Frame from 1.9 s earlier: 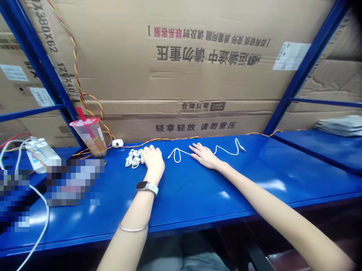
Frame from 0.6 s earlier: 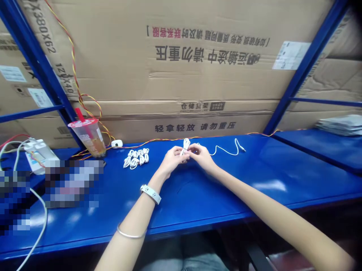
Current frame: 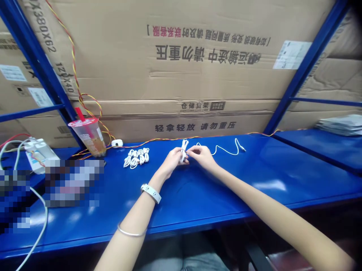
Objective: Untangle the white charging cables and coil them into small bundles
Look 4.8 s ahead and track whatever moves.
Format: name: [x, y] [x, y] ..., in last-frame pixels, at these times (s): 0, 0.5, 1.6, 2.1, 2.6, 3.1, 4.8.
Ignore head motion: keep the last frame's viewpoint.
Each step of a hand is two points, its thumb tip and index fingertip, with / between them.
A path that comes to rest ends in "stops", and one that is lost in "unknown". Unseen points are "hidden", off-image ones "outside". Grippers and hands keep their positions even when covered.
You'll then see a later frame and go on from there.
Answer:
white charging cable: [183, 151] [178, 144] [181, 146] [158, 141] [170, 147] [183, 154] [213, 149]
black twist tie: [184, 151] [185, 151] [192, 139] [205, 134] [181, 182] [184, 185] [184, 185]
left hand: [186, 154]/[187, 151] [179, 141]/[180, 146] [190, 151]/[183, 158] [168, 143]/[163, 148] [164, 137]/[178, 143] [183, 145]/[192, 153] [127, 148]/[126, 142]
right hand: [188, 151]/[187, 155] [191, 151]/[189, 153] [196, 140]/[197, 143] [206, 135]/[206, 137] [182, 178]/[181, 179] [186, 153]/[188, 157] unknown

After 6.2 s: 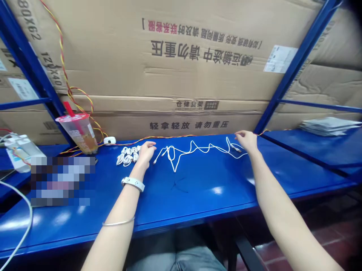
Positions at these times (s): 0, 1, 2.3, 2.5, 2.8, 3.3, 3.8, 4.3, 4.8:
white charging cable: [136, 153] [148, 137] [146, 142] [156, 143] [167, 144] [167, 143] [169, 142] [167, 142] [152, 143]
left hand: [154, 149]/[155, 144] [152, 140]/[152, 140] [150, 143]/[151, 145] [157, 143]/[160, 144] [170, 147]/[171, 145] [170, 146]/[169, 143] [172, 149]/[169, 143] [169, 146]/[168, 144] [157, 142]/[157, 140]
right hand: [237, 135]/[234, 134] [169, 160]/[168, 153] [158, 159]/[160, 151] [168, 144]/[168, 143] [168, 145]/[167, 144] [169, 144]/[170, 146] [169, 146]/[169, 146] [167, 147]/[168, 148] [170, 144]/[171, 145]

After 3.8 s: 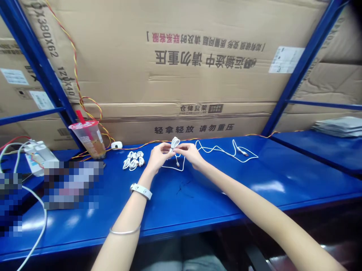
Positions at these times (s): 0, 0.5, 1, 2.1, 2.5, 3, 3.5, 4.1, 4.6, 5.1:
white charging cable: [174, 146] [172, 146] [157, 147] [166, 146] [168, 149] [164, 150] [173, 154] [181, 143] [200, 148] [207, 150]
black twist tie: [173, 149] [172, 149] [171, 149] [183, 141] [188, 151] [187, 179] [183, 186] stops
left hand: [177, 153]/[174, 147] [174, 151]/[173, 148] [162, 146]/[162, 144] [176, 150]/[171, 155] [177, 153]/[169, 159] [162, 138]/[171, 145] [170, 140]/[180, 147] [169, 143]/[170, 145] [173, 149]/[170, 144] [181, 155]/[185, 155]
right hand: [174, 150]/[174, 150] [172, 151]/[173, 153] [174, 149]/[175, 150] [188, 144]/[189, 146] [191, 153]/[192, 154] [193, 176]/[188, 174] [175, 158]/[174, 158] [198, 138]/[198, 139] [237, 135]/[235, 135] [233, 134]/[232, 135]

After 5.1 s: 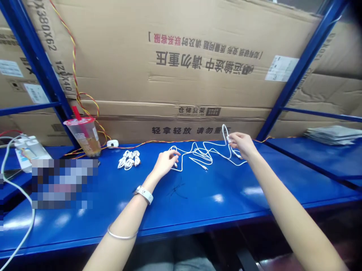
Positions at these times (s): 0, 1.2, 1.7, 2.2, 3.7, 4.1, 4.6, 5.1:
white charging cable: [203, 152] [215, 143] [211, 146] [207, 160] [215, 165] [215, 165] [215, 165] hidden
white charging cable: hidden hidden hidden [137, 157] [167, 152] [172, 154] [175, 156] [171, 153]
left hand: [177, 156]/[181, 156] [166, 147]/[169, 145] unknown
right hand: [229, 138]/[228, 138] [277, 129]/[277, 129] [304, 147]/[316, 148] [252, 153]/[254, 154] [174, 153]/[171, 152] [175, 152]/[173, 152] [178, 154]/[177, 157] [179, 151]/[179, 153]

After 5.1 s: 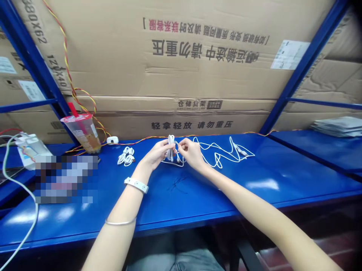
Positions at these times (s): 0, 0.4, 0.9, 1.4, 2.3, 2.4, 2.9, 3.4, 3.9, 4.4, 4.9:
white charging cable: [171, 148] [156, 146] [161, 147] [163, 147] [169, 159] [168, 161] [166, 158] [164, 152] [164, 152] [164, 152] [167, 150]
black twist tie: [176, 145] [181, 137] [180, 137] [181, 137] [181, 175] [179, 176] [182, 181] [178, 181] [178, 186] stops
left hand: [178, 145]/[177, 145] [171, 138]/[162, 142] [174, 140]/[176, 142] [176, 140]/[178, 141] [175, 176]/[175, 176] [173, 177]/[173, 177] [173, 172]/[172, 173] [171, 163]/[171, 165] [171, 162]/[170, 165] [171, 163]/[170, 165] [170, 136]/[174, 142]
right hand: [179, 146]/[179, 148] [189, 139]/[189, 142] [187, 135]/[187, 139] [187, 134]/[187, 138] [190, 171]/[188, 172] [187, 172]/[187, 173] [190, 181]/[189, 181] [188, 186]/[171, 180] [181, 186]/[181, 183] [180, 188]/[177, 186] [172, 157]/[175, 160]

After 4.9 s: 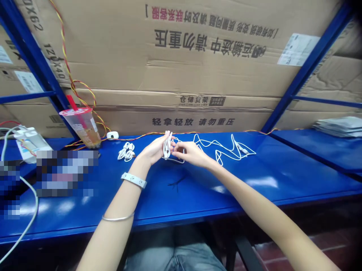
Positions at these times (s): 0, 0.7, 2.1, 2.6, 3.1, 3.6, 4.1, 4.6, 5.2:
white charging cable: [167, 146] [172, 145] [206, 147] [207, 147] [208, 147] [208, 147] [208, 147] [208, 147] hidden
white charging cable: [130, 152] [130, 152] [130, 152] [130, 152] [126, 150] [145, 145] [173, 145] [174, 151] [160, 147]
black twist tie: hidden hidden hidden hidden hidden hidden hidden [177, 150] [188, 135]
left hand: [171, 132]/[176, 138] [176, 137]/[182, 136] [165, 140]/[166, 141] [159, 145]/[160, 141] [139, 147]/[141, 142] [147, 149]/[148, 137] [177, 151]/[175, 138] [176, 153]/[181, 147] [173, 138]/[169, 141]
right hand: [173, 154]/[176, 156] [176, 144]/[174, 144] unknown

